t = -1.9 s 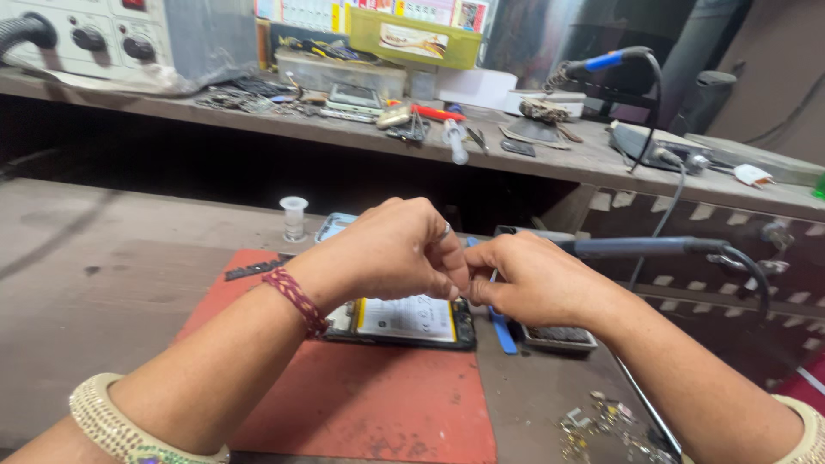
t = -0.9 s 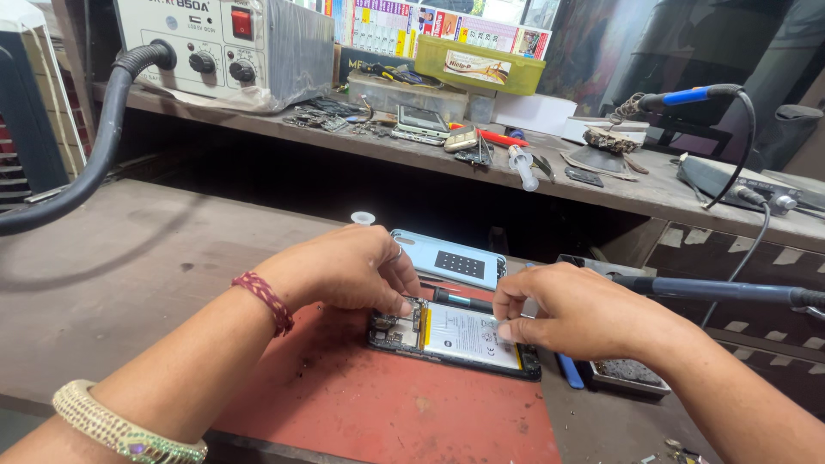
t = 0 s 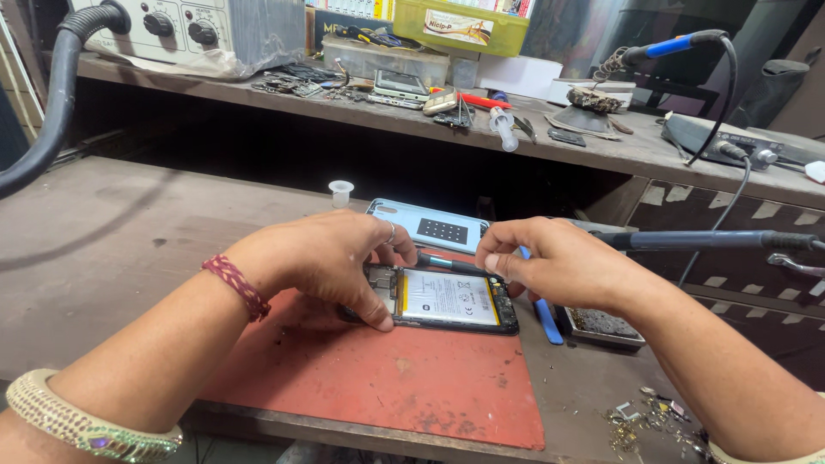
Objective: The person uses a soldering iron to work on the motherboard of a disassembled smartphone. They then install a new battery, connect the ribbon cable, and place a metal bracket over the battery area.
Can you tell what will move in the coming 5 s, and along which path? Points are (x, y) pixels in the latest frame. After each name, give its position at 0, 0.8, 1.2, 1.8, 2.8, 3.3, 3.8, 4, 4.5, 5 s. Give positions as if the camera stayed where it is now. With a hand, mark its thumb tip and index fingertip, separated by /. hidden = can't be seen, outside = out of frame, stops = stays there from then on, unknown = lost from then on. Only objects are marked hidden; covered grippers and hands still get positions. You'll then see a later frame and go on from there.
black metal tweezers: (432, 249) (432, 249) (432, 249) (432, 249) (432, 249) (432, 249) (432, 249) (424, 246) (436, 233) (486, 229)
left hand: (386, 332)/(405, 263) (406, 300)/(412, 262) (406, 314)/(418, 271) (396, 303)/(412, 268) (431, 276)/(445, 255) (458, 282)/(474, 268) (400, 229)/(426, 221) (387, 239)/(405, 234) (400, 225)/(400, 225) (474, 226)/(479, 209)
right hand: (480, 263)/(482, 267) (467, 283)/(465, 255) (465, 311)/(458, 280) (460, 303)/(457, 277) (507, 306)/(504, 285) (497, 287)/(498, 275) (477, 265)/(475, 251) (467, 262)/(466, 248) (460, 249)/(454, 219) (489, 253)/(496, 237)

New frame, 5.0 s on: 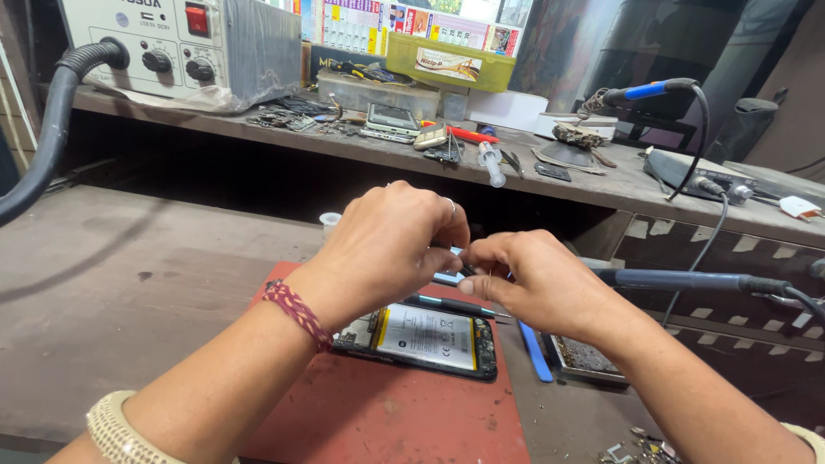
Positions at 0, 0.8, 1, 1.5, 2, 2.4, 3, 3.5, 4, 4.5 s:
black metal tweezers: (462, 266) (493, 254) (494, 254) (488, 259) (489, 258) (499, 248) (486, 274) (462, 229) (415, 264) (410, 282)
black plastic phone bracket: (291, 280) (291, 280) (291, 280) (291, 280) (291, 280) (291, 280) (291, 280) (301, 279) (310, 277) (318, 276)
left hand: (449, 263)/(454, 246) (455, 320)/(466, 306) (454, 322)/(470, 308) (450, 329)/(461, 303) (449, 330)/(462, 306) (464, 342)/(466, 314) (471, 354)/(469, 308) (421, 268)/(431, 255) (362, 255)/(380, 250) (308, 269)/(324, 261)
right hand: (465, 290)/(473, 273) (478, 296)/(482, 301) (476, 299)/(480, 301) (475, 303)/(475, 301) (475, 302)/(478, 303) (481, 295)/(485, 302) (477, 315)/(480, 320) (478, 274)/(480, 255) (455, 289)/(453, 276) (447, 293)/(439, 281)

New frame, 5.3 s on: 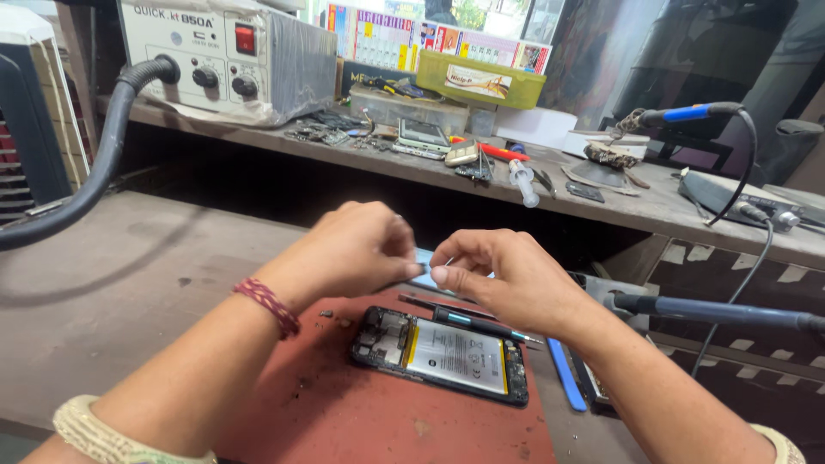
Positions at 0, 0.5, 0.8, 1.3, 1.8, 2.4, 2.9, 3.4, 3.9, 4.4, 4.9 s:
black plastic phone bracket: (420, 268) (466, 253) (477, 273) (490, 268) (481, 262) (467, 258) (459, 262) (459, 258) (457, 264) (464, 263) (467, 272)
blue toothbrush: (559, 358) (559, 358) (559, 358) (556, 344) (559, 337) (535, 256) (527, 268) (536, 263) (534, 269) (523, 275) (517, 282)
left hand: (411, 272)/(404, 264) (424, 267)/(425, 267) (459, 259)/(444, 274) (476, 274)/(480, 272) (464, 271)/(470, 268) (451, 266)/(462, 263) (451, 259)/(462, 252) (450, 259)/(463, 249) (446, 262)/(458, 249) (449, 276)/(468, 248) (441, 282)/(467, 247)
right hand: (438, 279)/(441, 272) (499, 245)/(493, 251) (502, 262)/(499, 270) (554, 315)/(570, 307) (540, 316)/(562, 306) (519, 265)/(508, 238) (514, 277)/(496, 254) (524, 265)/(510, 247) (525, 272)/(505, 246) (515, 285)/(496, 259) (512, 293)/(493, 265)

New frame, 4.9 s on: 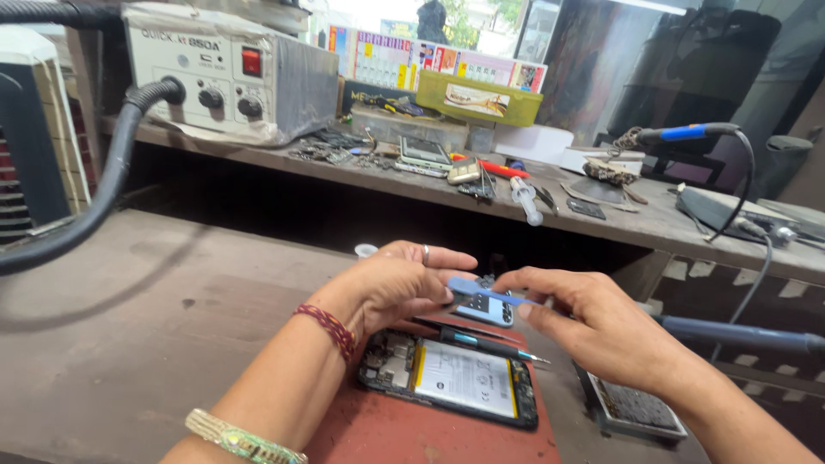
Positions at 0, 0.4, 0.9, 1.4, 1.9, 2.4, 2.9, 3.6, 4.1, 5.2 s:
black plastic phone bracket: (472, 290) (472, 295) (485, 293) (476, 269) (469, 261) (473, 276) (473, 298) (477, 311) (501, 306) (508, 353)
blue toothbrush: (522, 302) (534, 295) (521, 286) (529, 260) (514, 281) (545, 283) (569, 373) (572, 385) stops
left hand: (445, 300)/(471, 264) (447, 292)/(467, 255) (462, 282)/(471, 273) (451, 276)/(460, 267) (444, 267)/(457, 248) (447, 281)/(457, 258) (453, 300)/(465, 273) (465, 298)/(476, 289) (480, 321)/(480, 315) (498, 350)/(495, 334)
right hand: (517, 311)/(497, 283) (533, 305)/(509, 275) (492, 312)/(496, 292) (530, 255)/(532, 278) (506, 276)/(516, 288) (543, 276)/(548, 276) (553, 342)/(549, 326) (497, 334)/(493, 326) (517, 298)/(510, 281) (516, 325)/(510, 314)

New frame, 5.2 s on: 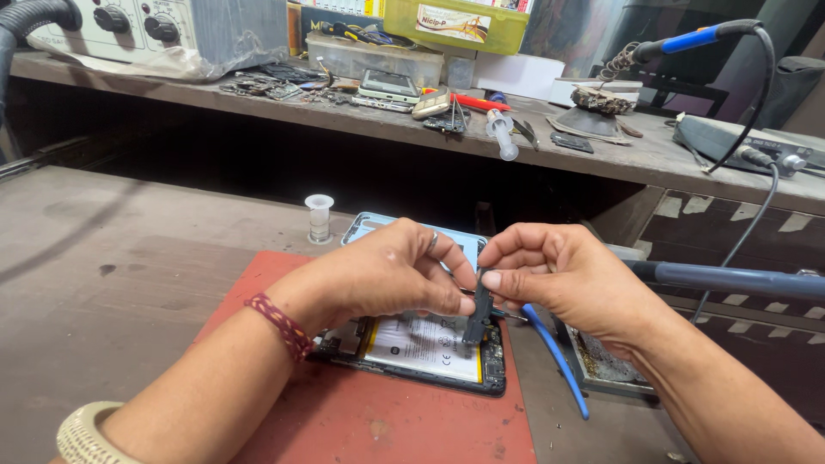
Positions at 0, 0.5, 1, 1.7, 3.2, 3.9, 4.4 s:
black plastic phone bracket: (480, 313) (478, 314) (496, 336) (499, 324) (491, 361) stops
left hand: (467, 312)/(465, 294) (468, 311)/(472, 279) (460, 312)/(473, 294) (486, 312)/(481, 305) (480, 362)/(490, 329) (478, 365)/(489, 329) (477, 374)/(477, 334)
right hand: (488, 281)/(482, 269) (485, 277)/(478, 267) (494, 301)/(490, 299) (505, 286)/(499, 284) (490, 321)/(487, 318) (502, 325)/(510, 311) (497, 345)/(508, 320)

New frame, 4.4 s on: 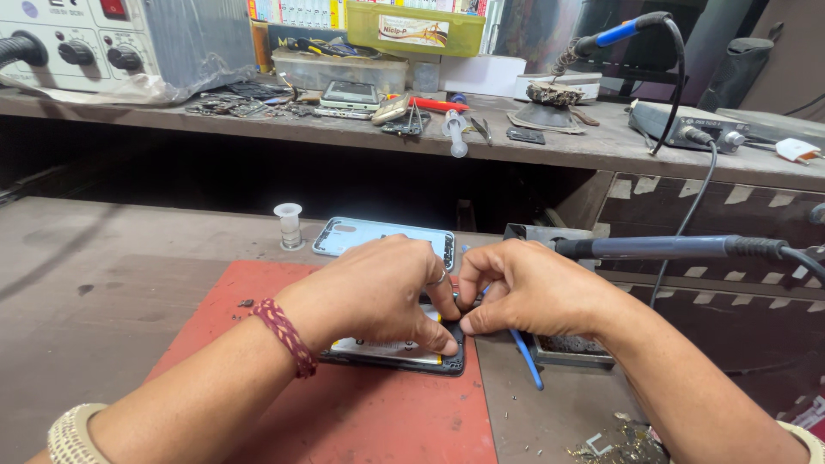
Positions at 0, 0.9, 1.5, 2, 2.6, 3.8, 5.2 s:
left hand: (442, 358)/(443, 322) (449, 366)/(450, 328) (430, 297)/(453, 288) (406, 347)/(423, 289) (410, 347)/(419, 299) (400, 350)/(415, 310) (403, 348)/(418, 303)
right hand: (463, 331)/(473, 307) (472, 333)/(465, 310) (475, 303)/(468, 286) (463, 307)/(460, 294) (465, 303)/(455, 296) (466, 316)/(459, 298) (467, 321)/(453, 305)

